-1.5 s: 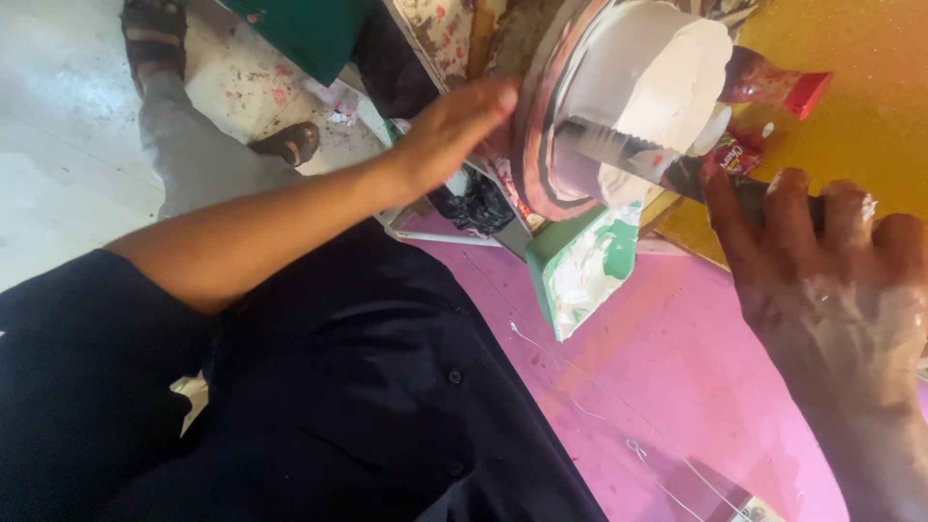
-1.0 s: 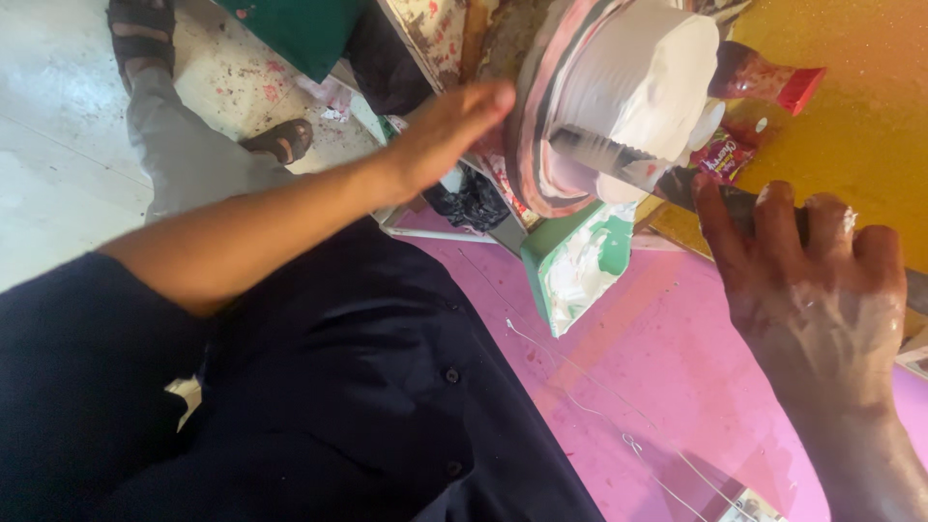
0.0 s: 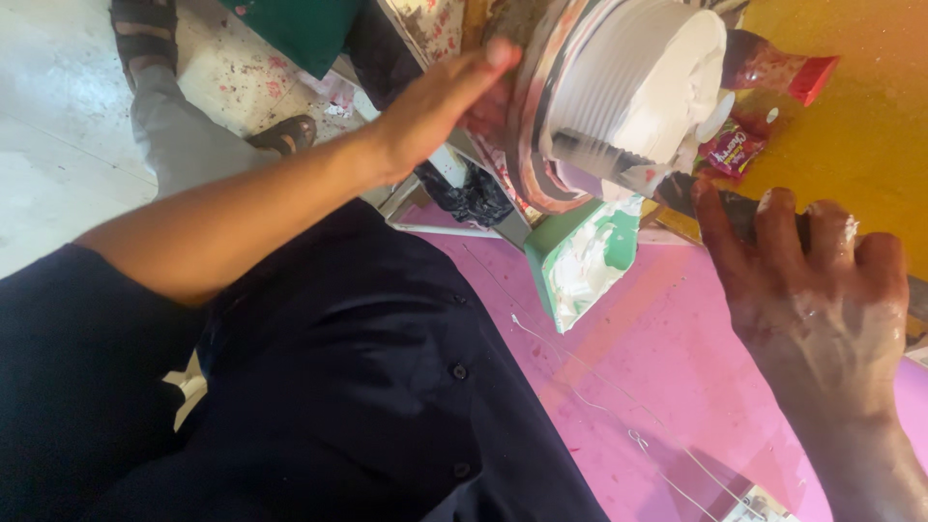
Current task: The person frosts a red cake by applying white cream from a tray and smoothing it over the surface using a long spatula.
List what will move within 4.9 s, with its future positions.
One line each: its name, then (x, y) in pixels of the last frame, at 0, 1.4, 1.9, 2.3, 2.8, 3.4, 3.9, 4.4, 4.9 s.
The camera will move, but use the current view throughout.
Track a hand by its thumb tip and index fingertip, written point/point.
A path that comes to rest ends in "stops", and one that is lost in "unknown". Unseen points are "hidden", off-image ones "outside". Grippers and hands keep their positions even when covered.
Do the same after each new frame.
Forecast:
white frosted cake on round turntable: (616, 93) (620, 92) (620, 94) (575, 97) (583, 113) (572, 34) (558, 1) (578, 9) outside
long serrated spatula with orange handle: (699, 197) (696, 209) (696, 217) (661, 304) (553, 345) (535, 288) (537, 276) (577, 178) (566, 183)
left hand: (489, 55)/(526, 85) (496, 94)/(527, 126) (476, 23)/(509, 28) (473, 71)/(481, 58) (544, 110)/(542, 91) (535, 130)/(516, 114) outside (490, 45)/(481, 33) (495, 60)/(474, 60)
right hand: (759, 238)/(715, 182) (761, 250)/(717, 199) (752, 258)/(719, 209) (674, 343)/(663, 305) (519, 356)/(548, 348) (520, 316)/(522, 303) (512, 294)/(521, 280) (561, 199)/(595, 171) (548, 208)/(579, 180)

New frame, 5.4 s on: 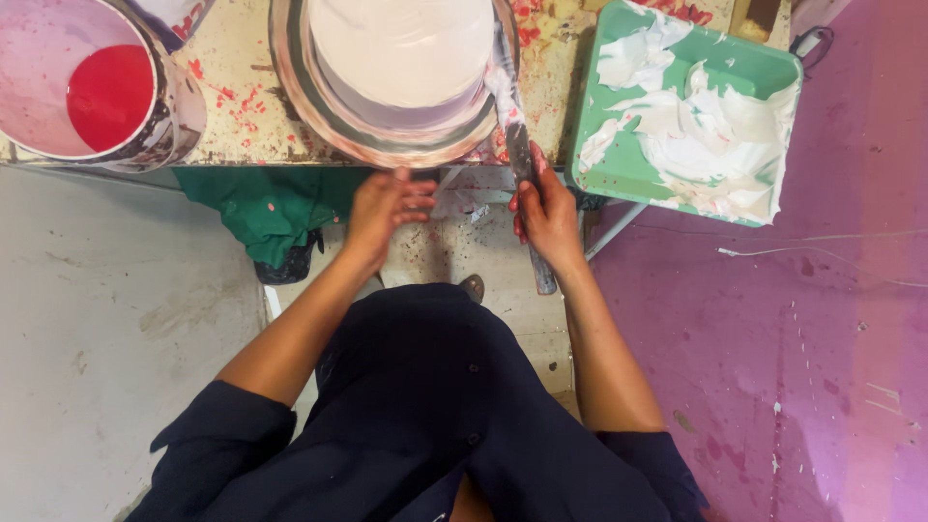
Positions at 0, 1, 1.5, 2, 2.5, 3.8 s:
white frosted cake on round turntable: (397, 55) (380, 37) (384, 45) (392, 16) (392, 16) (383, 39)
long serrated spatula with orange handle: (518, 151) (672, 221) (632, 241) (508, 228) (502, 170) (477, 48)
left hand: (400, 167)/(411, 179) (406, 145)/(423, 153) (404, 152)/(422, 158) (504, 253)/(506, 246) (236, 102)/(252, 105) (315, 106)/(321, 116)
right hand: (526, 186)/(530, 140) (654, 258)/(677, 222) (628, 278)/(636, 253) (517, 275)/(504, 266) (489, 233)/(502, 212) (474, 101)/(478, 62)

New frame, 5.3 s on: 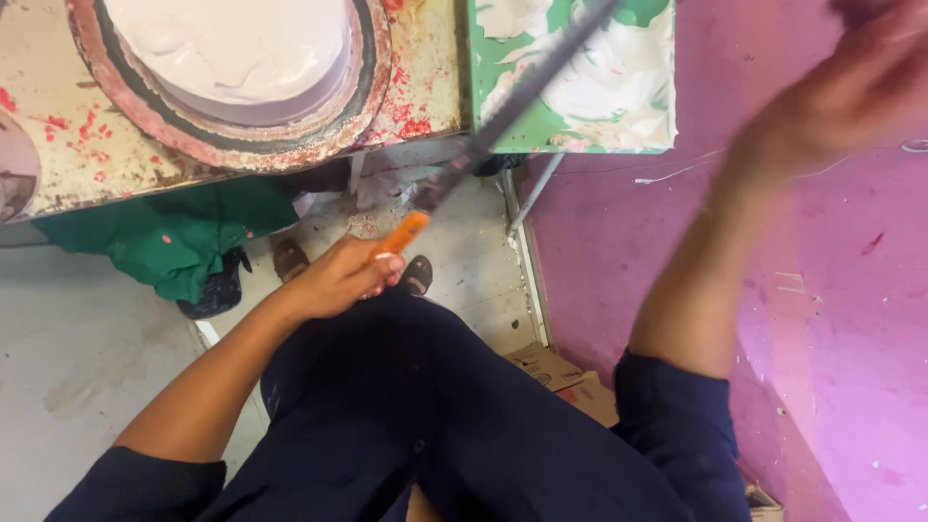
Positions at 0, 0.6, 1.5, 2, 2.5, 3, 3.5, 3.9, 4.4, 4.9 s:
white frosted cake on round turntable: (232, 52) (290, 54) (285, 70) (287, 64) (261, 43) (261, 43) (278, 58) (287, 78) (284, 77) (238, 43)
long serrated spatula with orange handle: (500, 123) (473, 119) (378, 63) (308, 118) (540, 117) (471, 123) (409, 38) (395, 61) (349, 83) (429, 91)
left hand: (404, 266)/(393, 284) (341, 184)/(355, 181) (250, 152)/(265, 158) (245, 154)/(248, 150) (455, 232)/(448, 260) (426, 206)/(411, 199) (245, 150)/(268, 151) (232, 146)/(258, 149) (240, 144)/(263, 146) (403, 234)/(397, 204)

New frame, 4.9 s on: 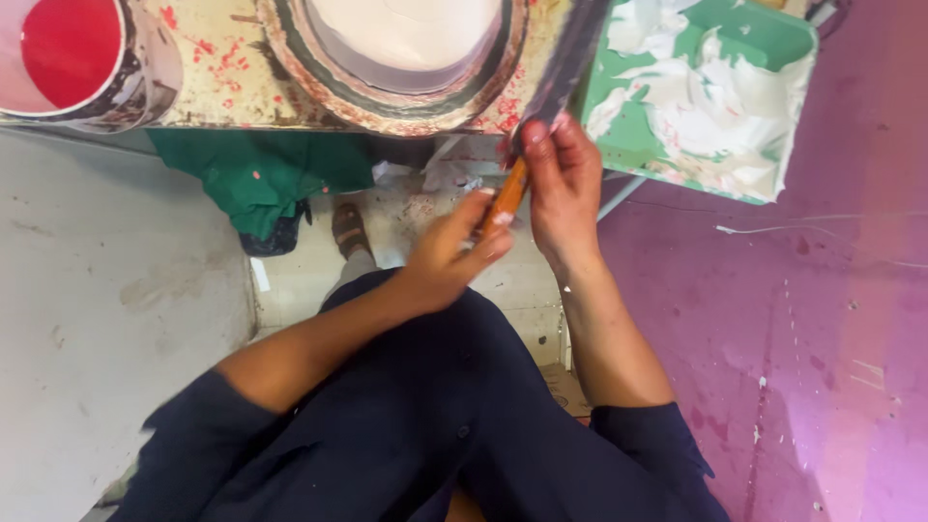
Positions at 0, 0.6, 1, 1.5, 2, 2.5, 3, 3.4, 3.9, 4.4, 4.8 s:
white frosted cake on round turntable: (394, 36) (394, 36) (396, 15) (376, 32) (383, 35) (380, 9) (380, 9) (380, 9) (392, 29) (390, 47) (405, 44)
long serrated spatula with orange handle: (551, 99) (604, 90) (564, 63) (509, 15) (478, 27) (402, 88) (611, 174) (640, 100) (539, 6) (503, 35) (423, 53)
left hand: (491, 238)/(486, 204) (509, 197)/(500, 194) (417, 145)/(438, 148) (318, 116)/(336, 113) (333, 115)/(347, 117) (352, 157)/(352, 139) (488, 242)/(473, 252) (512, 203)/(500, 171) (330, 115)/(347, 118) (342, 117)/(358, 119) (342, 117)/(351, 120)
right hand: (540, 129)/(529, 135) (685, 112)/(681, 108) (563, 132)/(570, 101) (512, 64)/(517, 38) (482, 87)/(487, 57) (455, 159)/(440, 134) unknown

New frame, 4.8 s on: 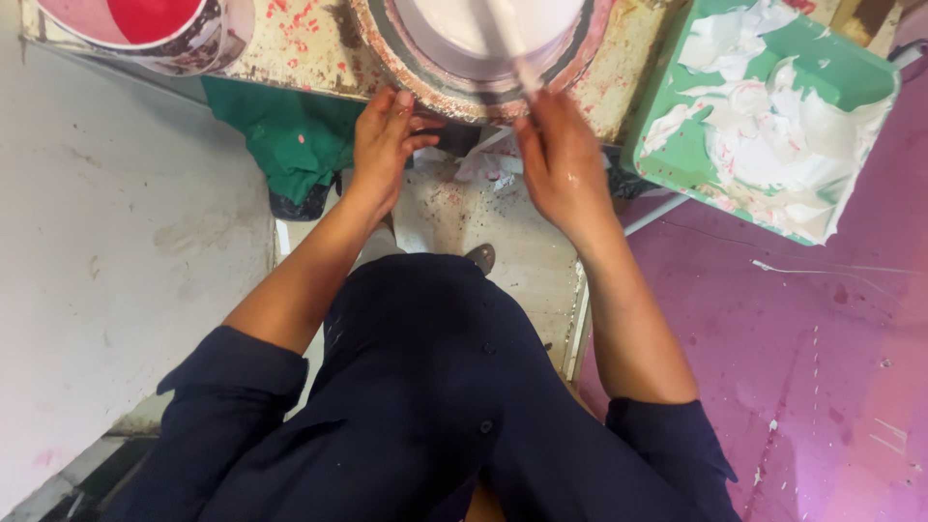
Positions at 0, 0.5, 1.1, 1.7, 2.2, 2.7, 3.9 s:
white frosted cake on round turntable: (483, 29) (492, 24) (492, 24) (468, 37) (477, 53) (490, 54) (495, 16)
long serrated spatula with orange handle: (500, 41) (722, 151) (686, 142) (619, 22) (593, 44) (513, 53) (672, 123)
left hand: (403, 95)/(409, 99) (587, 232)/(569, 250) (556, 204)/(557, 188) (367, 73)/(379, 73) (380, 79)/(390, 72) (396, 84)/(402, 80) (530, 208)/(533, 194)
right hand: (529, 118)/(533, 92) (831, 117)/(797, 110) (633, 166)/(642, 131) (612, 53)/(621, 29) (590, 67)/(595, 34) (523, 110)/(526, 87) (625, 163)/(637, 136)

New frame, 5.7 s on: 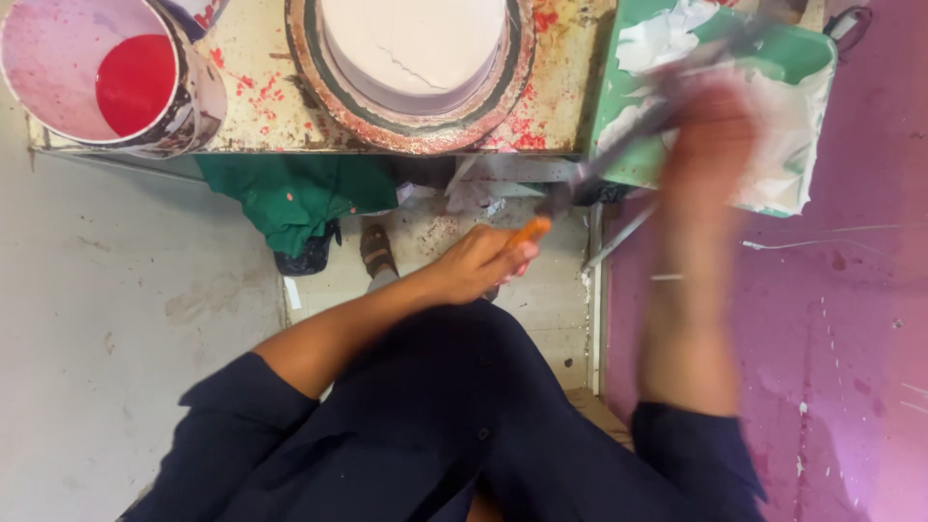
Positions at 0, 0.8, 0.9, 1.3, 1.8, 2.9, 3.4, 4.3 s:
white frosted cake on round turntable: (412, 46) (420, 42) (413, 38) (419, 51) (418, 57) (379, 33) (379, 33) (389, 0)
long serrated spatula with orange handle: (624, 145) (582, 99) (561, 88) (537, 48) (518, 54) (613, 132) (639, 153) (540, 11)
left hand: (525, 239)/(514, 265) (366, 135)/(373, 143) (402, 160)/(405, 164) (366, 139)/(376, 147) (373, 138)/(384, 147) (506, 239)/(498, 263) (509, 230)/(501, 210) (354, 113)/(368, 111)
right hand: (695, 130)/(703, 100) (564, 155)/(569, 131) (552, 137)/(554, 132) (542, 111)/(548, 90) (524, 116)/(531, 86) (705, 66)/(691, 83) (574, 176)/(580, 146) (550, 66)/(554, 48)

